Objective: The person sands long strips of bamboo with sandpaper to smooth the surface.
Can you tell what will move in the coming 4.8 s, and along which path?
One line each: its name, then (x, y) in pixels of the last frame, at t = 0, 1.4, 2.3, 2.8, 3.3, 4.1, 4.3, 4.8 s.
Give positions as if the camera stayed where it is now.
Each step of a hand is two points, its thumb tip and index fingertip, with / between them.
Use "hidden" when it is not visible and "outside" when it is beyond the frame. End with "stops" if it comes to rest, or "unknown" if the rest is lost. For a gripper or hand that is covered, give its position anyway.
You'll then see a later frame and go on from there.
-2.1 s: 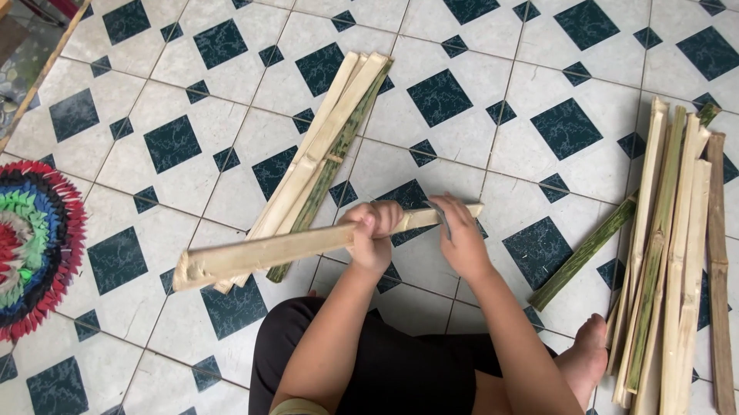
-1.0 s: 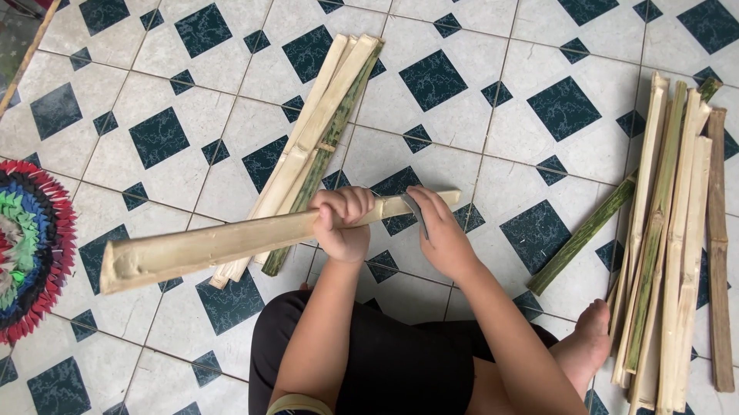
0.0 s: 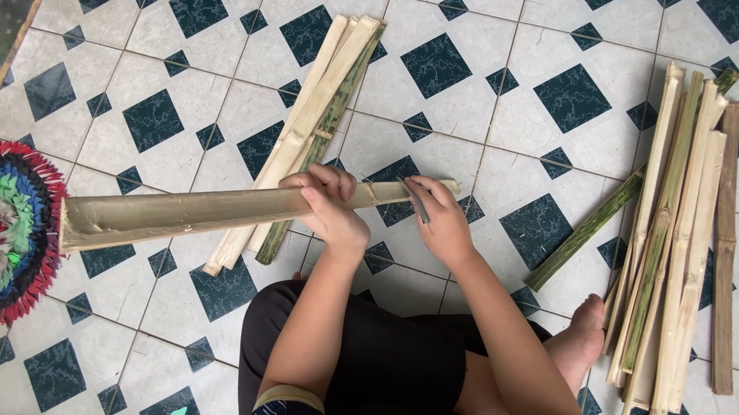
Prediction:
split bamboo strip, green outside and pale inside: (268, 205) (268, 190) (273, 185) (272, 178) (278, 176) (293, 178) (287, 163) (282, 168)
gray sandpaper square: (417, 199) (404, 195) (409, 193) (421, 190) (412, 191) (413, 190) (414, 181) (418, 182)
left hand: (301, 187)/(316, 188) (325, 159)/(316, 171) (320, 162)/(306, 170) (314, 158)/(301, 166) (301, 187)/(317, 167) (322, 164)/(357, 175) (301, 151)/(333, 161) (298, 147)/(325, 174)
right hand: (411, 199)/(403, 181) (408, 205)/(392, 173) (420, 209)/(395, 175) (435, 204)/(407, 174) (423, 204)/(399, 172) (428, 199)/(410, 164) stops

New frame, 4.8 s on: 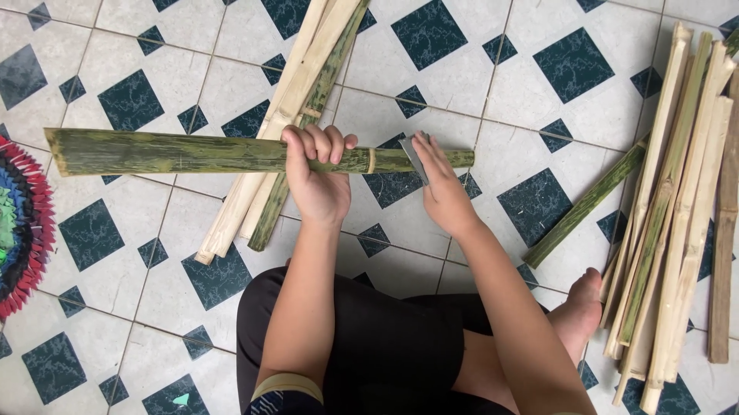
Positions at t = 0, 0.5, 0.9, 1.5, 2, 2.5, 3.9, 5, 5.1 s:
split bamboo strip, green outside and pale inside: (263, 156) (270, 165) (270, 169) (276, 174) (278, 176) (278, 180) (265, 167) (260, 232) (263, 232)
gray sandpaper square: (415, 160) (415, 168) (409, 175) (408, 179) (415, 180) (416, 181) (411, 184) (454, 188) (435, 207)
left hand: (279, 131)/(311, 160) (297, 138)/(317, 174) (310, 143)/(316, 181) (328, 148)/(328, 185) (330, 148)/(330, 185) (329, 155)/(329, 189) (306, 143)/(308, 178) (237, 229)/(251, 246) (232, 230)/(249, 247)
right hand: (428, 181)/(408, 138) (435, 181)/(411, 144) (438, 184)/(405, 150) (426, 187)/(392, 159) (422, 189)/(397, 157) (425, 182)/(404, 154) (407, 185)/(401, 159) (450, 189)/(444, 161) (434, 206)/(431, 175)

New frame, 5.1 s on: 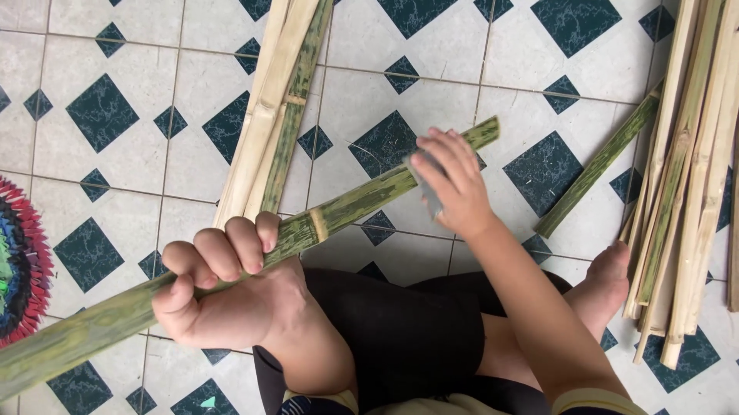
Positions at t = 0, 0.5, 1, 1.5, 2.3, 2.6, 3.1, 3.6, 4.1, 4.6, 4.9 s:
split bamboo strip, green outside and pale inside: (217, 273) (218, 263) (236, 226) (246, 177) (258, 154) (259, 155) (260, 153) (263, 165) (262, 192) (268, 211) (248, 238)
gray sandpaper square: (424, 184) (466, 129) (499, 118) (485, 121) (468, 114) (454, 126) (451, 134) (405, 144) (415, 174) (414, 192) (401, 207)
left hand: (176, 283)/(203, 294) (181, 272)/(208, 283) (212, 206)/(237, 225) (259, 153)/(276, 172) (241, 162)/(291, 152) (237, 166)/(289, 152) (252, 167)/(292, 145) (267, 188)/(298, 147) (286, 200)/(327, 171) (296, 217)/(322, 190) (276, 244)/(309, 209)
right hand: (423, 183)/(416, 149) (460, 135)/(456, 109) (533, 105)/(491, 85) (524, 108)/(479, 89) (483, 116)/(469, 104) (464, 128)/(460, 102) (461, 136)/(459, 105) (407, 165)/(399, 122) (393, 193)/(381, 145) (376, 204)/(365, 165) (372, 202)/(364, 164)

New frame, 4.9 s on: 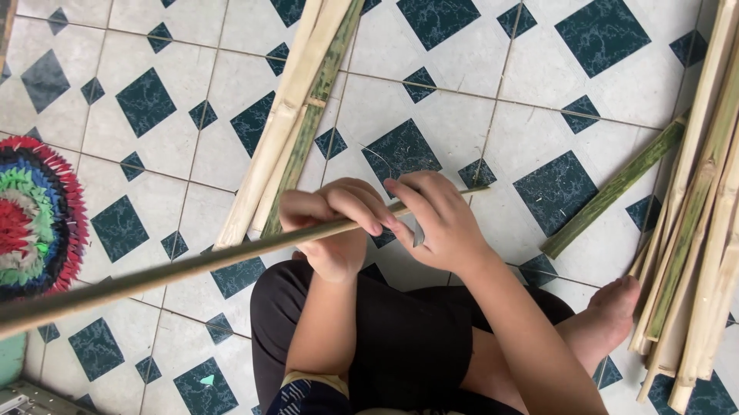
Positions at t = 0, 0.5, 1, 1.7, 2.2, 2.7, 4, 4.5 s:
split bamboo strip, green outside and pale inside: (266, 244) (245, 261) (240, 270) (228, 240) (232, 228) (244, 252) (282, 279) (293, 292)
gray sandpaper square: (416, 226) (411, 206) (407, 205) (406, 202) (425, 178) (412, 201) (416, 203) (414, 212)
left hand: (291, 253)/(325, 221) (268, 268)/(325, 235) (269, 268)/(328, 240) (260, 250)/(300, 219) (253, 241)/(291, 211) (277, 263)/(309, 232) (354, 286)/(337, 282) (362, 294)/(339, 289)
right hand: (388, 218)/(383, 181) (394, 199)/(399, 179) (393, 195)/(394, 190) (390, 204)/(394, 177) (418, 191)/(414, 166) (403, 198)/(400, 182) (398, 207)/(403, 201) (399, 212)/(402, 206)

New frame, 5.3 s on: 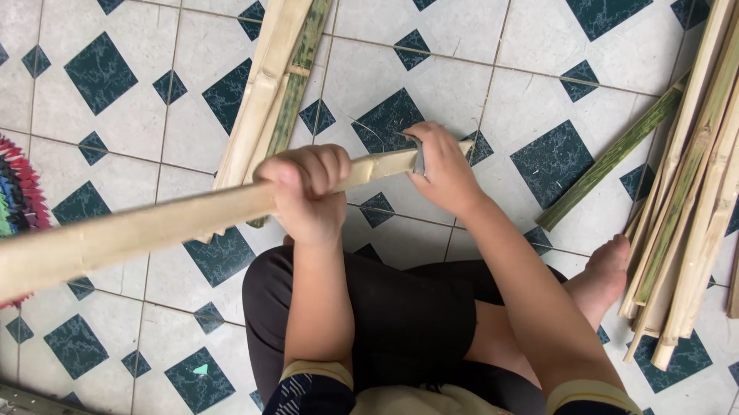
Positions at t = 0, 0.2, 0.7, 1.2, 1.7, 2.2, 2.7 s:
split bamboo strip, green outside and pale inside: (240, 204) (231, 194) (236, 199) (238, 213) (239, 201) (244, 176) (252, 173)
gray sandpaper square: (418, 157) (402, 173) (415, 147) (399, 166) (424, 145) (404, 157) (438, 134)
left hand: (282, 169)/(301, 206) (265, 152)/(287, 192) (250, 157)/(291, 194) (248, 199)/(293, 191) (251, 241)/(289, 178) (271, 201)/(292, 147) (288, 190)/(299, 148)
right hand: (405, 166)/(403, 137) (385, 177)/(392, 141) (407, 158)/(396, 120) (396, 173)/(387, 128) (415, 151)/(407, 112) (400, 166)/(401, 112) (427, 136)/(427, 95)

